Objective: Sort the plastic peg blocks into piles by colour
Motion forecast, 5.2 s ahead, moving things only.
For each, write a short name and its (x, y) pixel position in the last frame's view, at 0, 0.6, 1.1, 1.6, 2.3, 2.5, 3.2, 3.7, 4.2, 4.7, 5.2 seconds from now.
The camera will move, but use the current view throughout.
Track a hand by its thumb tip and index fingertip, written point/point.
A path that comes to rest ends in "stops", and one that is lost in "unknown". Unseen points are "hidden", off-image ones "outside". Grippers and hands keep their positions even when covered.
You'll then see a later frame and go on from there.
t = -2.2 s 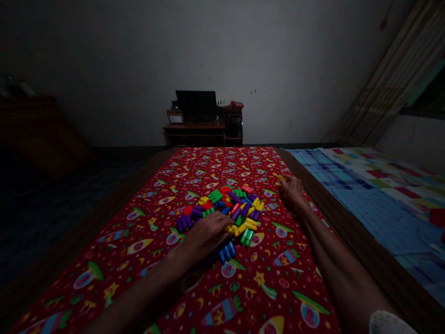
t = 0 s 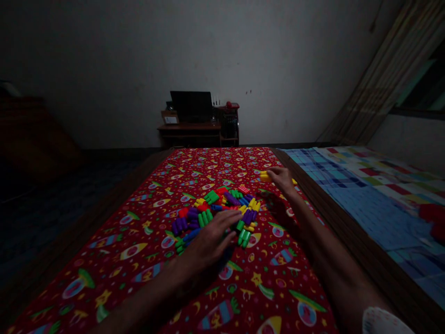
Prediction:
yellow peg block: (254, 204) (254, 204) (273, 178) hidden hidden hidden hidden hidden hidden hidden hidden
yellow peg block: hidden (242, 211) (242, 211) (242, 211) (269, 181) (286, 174) hidden hidden hidden hidden hidden
yellow peg block: (250, 225) (250, 225) (250, 225) (250, 225) (250, 225) (250, 225) (267, 192) (277, 173) hidden hidden hidden
yellow peg block: hidden hidden hidden hidden (224, 198) (224, 198) (224, 198) (224, 198) (224, 198) (222, 196) (238, 177)
yellow peg block: (200, 201) (200, 201) (200, 201) (200, 201) (200, 201) (200, 201) (200, 201) (200, 201) (200, 201) (188, 198) (195, 189)
left hand: (233, 231)/(242, 219) (236, 234)/(237, 225) (234, 231)/(231, 233) (228, 233)/(230, 236) (227, 234)/(230, 234) (227, 233)/(230, 234) (226, 232)/(227, 234) (214, 215)/(216, 217) (193, 200)/(195, 196) (197, 201)/(200, 196) (208, 193)/(204, 187)
right hand: (267, 172)/(262, 173) (262, 192)/(257, 190) (273, 177)/(273, 176) (257, 184)/(253, 183) (272, 179)/(271, 182) (288, 173)/(286, 172) (247, 215)/(246, 215) (271, 175)/(273, 170) (264, 171)/(263, 172) (222, 200)/(219, 198) (241, 171)/(240, 178)

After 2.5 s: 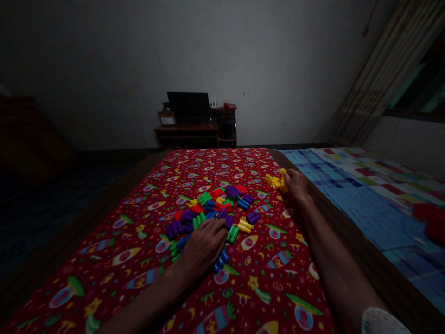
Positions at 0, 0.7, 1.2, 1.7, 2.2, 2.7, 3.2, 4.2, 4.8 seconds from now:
yellow peg block: (244, 225) (263, 192) (273, 174) hidden hidden hidden hidden hidden hidden
yellow peg block: (220, 200) (220, 200) (220, 200) (220, 200) (218, 198) (235, 179) (269, 178) hidden hidden
yellow peg block: (193, 202) (193, 202) (193, 202) (193, 202) (184, 201) (192, 192) (197, 192) (281, 165) hidden
left hand: (223, 236)/(226, 237) (222, 235)/(223, 237) (209, 218)/(212, 220) (189, 203)/(191, 199) (193, 204)/(197, 198) (204, 196)/(200, 189) (205, 197)/(203, 191) (216, 202)/(220, 197) (220, 217)/(226, 209)
right hand: (285, 174)/(283, 173) (243, 217)/(243, 217) (268, 177)/(270, 171) (261, 172)/(260, 174) (218, 202)/(215, 200) (238, 173)/(237, 180) (277, 176)/(272, 174) (278, 166)/(278, 168) (283, 173)/(282, 179)

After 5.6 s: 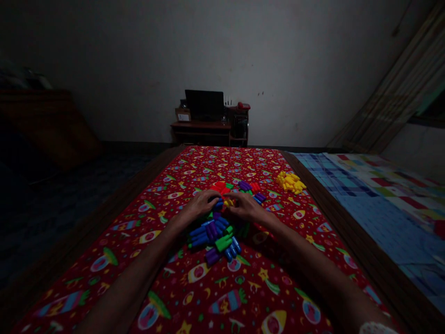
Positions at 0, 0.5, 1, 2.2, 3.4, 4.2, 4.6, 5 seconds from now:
yellow peg block: (227, 202) (297, 183) (297, 188) (298, 193) (298, 193) (298, 193) (298, 193) hidden
red peg block: hidden hidden hidden (224, 198) (255, 180) (256, 181) (256, 181) hidden
red peg block: hidden hidden hidden (214, 188) (218, 191) (245, 182) (263, 183) hidden
red peg block: hidden hidden hidden hidden hidden hidden (217, 190) (230, 187)
left hand: (218, 199)/(222, 198) (220, 198)/(224, 198) (205, 191)/(208, 192) (207, 200)/(211, 200) (221, 193)/(223, 191) (220, 186)/(222, 180) (216, 193)/(217, 188) (229, 187)/(225, 188)
right hand: (229, 208)/(223, 199) (294, 179)/(295, 174) (295, 188)/(296, 185) (228, 206)/(220, 197) (258, 180)/(256, 184) (242, 181)/(239, 177) (267, 181)/(263, 178) (240, 185)/(234, 179)

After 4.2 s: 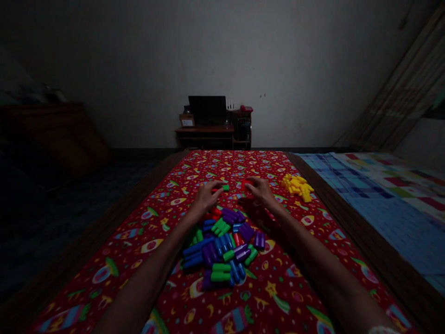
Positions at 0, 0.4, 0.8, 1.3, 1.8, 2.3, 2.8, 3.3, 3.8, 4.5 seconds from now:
red peg block: (250, 186) (268, 186) hidden hidden hidden hidden hidden hidden hidden hidden
red peg block: hidden (221, 195) (234, 192) (232, 191) (268, 183) hidden hidden hidden hidden hidden
red peg block: hidden hidden hidden hidden hidden (223, 196) (245, 192) hidden hidden hidden
red peg block: hidden hidden hidden hidden hidden (212, 217) (212, 217) (214, 216) (223, 203) (255, 189)
blue peg block: hidden hidden hidden hidden hidden (213, 198) (217, 199) (218, 207) stops
left hand: (223, 191)/(226, 185) (220, 198)/(221, 192) (232, 193)/(229, 193) (238, 202)/(236, 198) (221, 207)/(221, 201) (220, 204)/(219, 201) (217, 201)/(216, 198) (210, 219)/(210, 217) (228, 196)/(224, 185) (212, 219)/(215, 216)
right hand: (246, 186)/(243, 181) (272, 185)/(268, 181) (244, 190)/(238, 184) (233, 192)/(236, 188) (267, 177)/(266, 179) (257, 176)/(253, 177) (244, 194)/(240, 193) (250, 194)/(247, 194) (224, 205)/(217, 193) (258, 181)/(261, 190)

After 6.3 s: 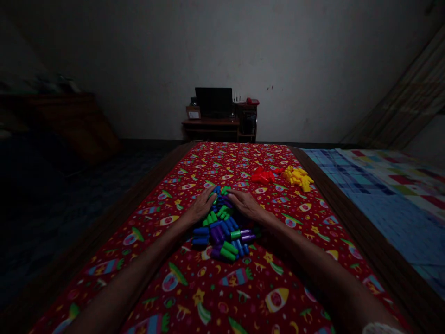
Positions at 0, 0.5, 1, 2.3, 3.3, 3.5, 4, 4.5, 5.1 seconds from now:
red peg block: (243, 219) (247, 220) (266, 184) hidden hidden hidden hidden hidden hidden
red peg block: hidden hidden hidden (188, 193) (189, 194) (190, 195) (189, 196) (200, 187) (261, 188)
left hand: (216, 195)/(217, 187) (236, 239)/(242, 220) (204, 197)/(203, 196) (196, 192)/(198, 191) (196, 193)/(198, 193) (196, 193)/(199, 193) (196, 193)/(199, 193) (204, 188)/(202, 176) (229, 207)/(235, 190)
right hand: (229, 198)/(223, 195) (247, 228)/(243, 215) (263, 193)/(260, 182) (276, 172)/(273, 172) (276, 173)/(274, 175) (274, 168)/(271, 167) (263, 168)/(261, 170) (244, 180)/(239, 181) (262, 191)/(263, 198)

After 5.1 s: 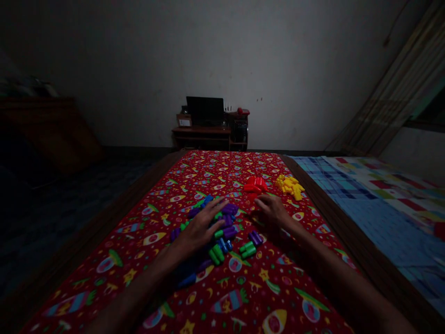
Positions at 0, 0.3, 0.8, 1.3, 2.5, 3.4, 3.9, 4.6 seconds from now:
red peg block: (254, 199) (265, 193) (264, 192) hidden hidden hidden hidden hidden
purple peg block: hidden hidden hidden hidden hidden (243, 226) (254, 221) (311, 217)
left hand: (222, 220)/(228, 202) (194, 223)/(197, 206) (211, 260)/(207, 223) (209, 196)/(214, 194) (239, 217)/(242, 210) (240, 231)/(243, 219) (246, 231)/(251, 212) (241, 222)/(238, 199)
right hand: (256, 201)/(257, 209) (268, 191)/(268, 198) (245, 232)/(239, 217) (234, 206)/(231, 198) (297, 210)/(299, 206) (299, 212)/(303, 215) (257, 223)/(253, 224) (275, 211)/(268, 210)

